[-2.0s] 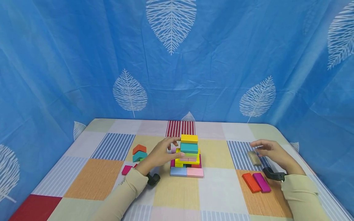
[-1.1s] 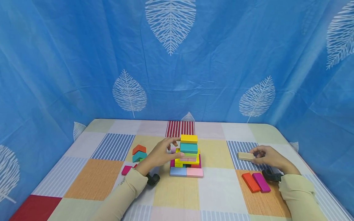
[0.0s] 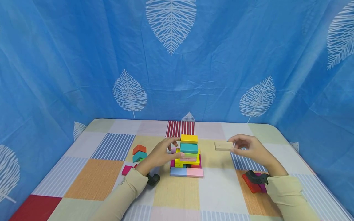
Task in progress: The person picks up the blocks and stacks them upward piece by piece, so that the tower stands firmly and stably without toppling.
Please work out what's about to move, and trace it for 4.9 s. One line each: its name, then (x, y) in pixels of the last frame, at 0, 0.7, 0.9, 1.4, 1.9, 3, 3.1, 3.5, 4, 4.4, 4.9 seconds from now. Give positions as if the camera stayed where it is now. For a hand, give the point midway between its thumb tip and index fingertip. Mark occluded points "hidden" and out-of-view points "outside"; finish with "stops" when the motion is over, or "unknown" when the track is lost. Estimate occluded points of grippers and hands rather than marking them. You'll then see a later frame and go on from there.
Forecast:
plain wooden rectangular block: (224, 146) (199, 148) (195, 147) (190, 146) stops
green square block: hidden hidden hidden hidden hidden hidden hidden (144, 161) (144, 161) (150, 158) (162, 143)
left hand: (184, 147) (184, 147) (184, 147) (184, 144) (184, 143) (181, 143) (177, 142) (161, 149) (146, 161) (150, 160) (161, 146)
right hand: (232, 147) (207, 149) (203, 147) (199, 147) (197, 143) stops

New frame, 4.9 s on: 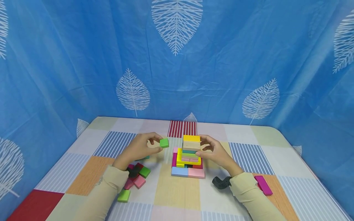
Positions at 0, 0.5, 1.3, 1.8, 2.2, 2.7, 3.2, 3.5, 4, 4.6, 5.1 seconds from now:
green square block: (164, 143) (181, 134) (188, 136) stops
green square block: (145, 172) (145, 172) (145, 172) (145, 172) (145, 172) (147, 170) (153, 165) (163, 149) (179, 131) (197, 133) (197, 136)
left hand: (163, 146) (179, 136) (187, 136) (173, 145) (155, 165) (150, 174) (154, 168) (164, 152) (181, 134) (199, 135) (199, 138)

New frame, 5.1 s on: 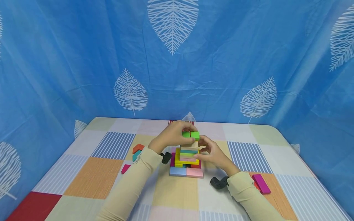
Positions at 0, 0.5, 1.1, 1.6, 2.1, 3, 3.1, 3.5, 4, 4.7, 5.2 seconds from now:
pink square block: (138, 182) (138, 182) (138, 182) (138, 182) (138, 182) (153, 165) (157, 160) (170, 148) (181, 143) (186, 142) (185, 142)
left hand: (196, 137) (196, 137) (170, 140) (146, 178) (137, 186) (156, 168) (159, 163) (172, 150) (183, 145) (184, 142) (167, 159)

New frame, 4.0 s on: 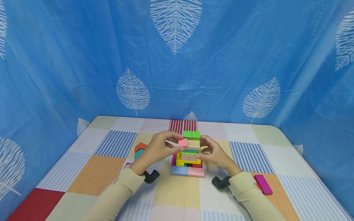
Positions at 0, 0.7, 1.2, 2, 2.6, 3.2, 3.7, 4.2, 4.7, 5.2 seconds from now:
lime green square block: (124, 195) (124, 195) (124, 195) (124, 195) (126, 195) (140, 177) (162, 150) (188, 141) (199, 141) (197, 142)
left hand: (185, 144) (186, 141) (169, 158) (121, 192) (123, 198) (140, 180) (161, 153) (186, 143) (197, 143) (194, 143)

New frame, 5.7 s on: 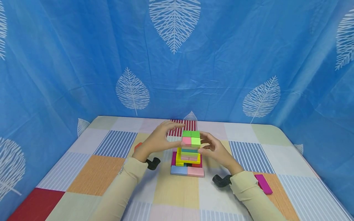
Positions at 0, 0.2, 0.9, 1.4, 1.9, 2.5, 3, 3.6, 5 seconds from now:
red square block: (139, 166) (139, 166) (139, 166) (139, 166) (138, 166) (148, 168) (162, 148) (183, 130) (188, 132)
left hand: (186, 135) (184, 137) (179, 140) (149, 158) (138, 165) (147, 171) (161, 151) (183, 130) (168, 145)

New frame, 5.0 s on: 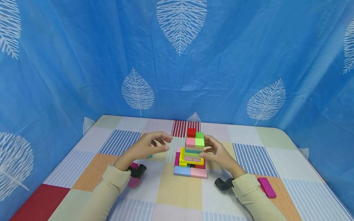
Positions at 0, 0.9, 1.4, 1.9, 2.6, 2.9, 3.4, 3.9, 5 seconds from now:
magenta square block: (132, 167) (132, 167) (133, 164) (148, 148) (183, 129) (193, 128) (202, 131) (200, 134) (200, 133)
left hand: (171, 145) (132, 169) (133, 168) (149, 151) (184, 131) (195, 130) (204, 133) (201, 135) (148, 162)

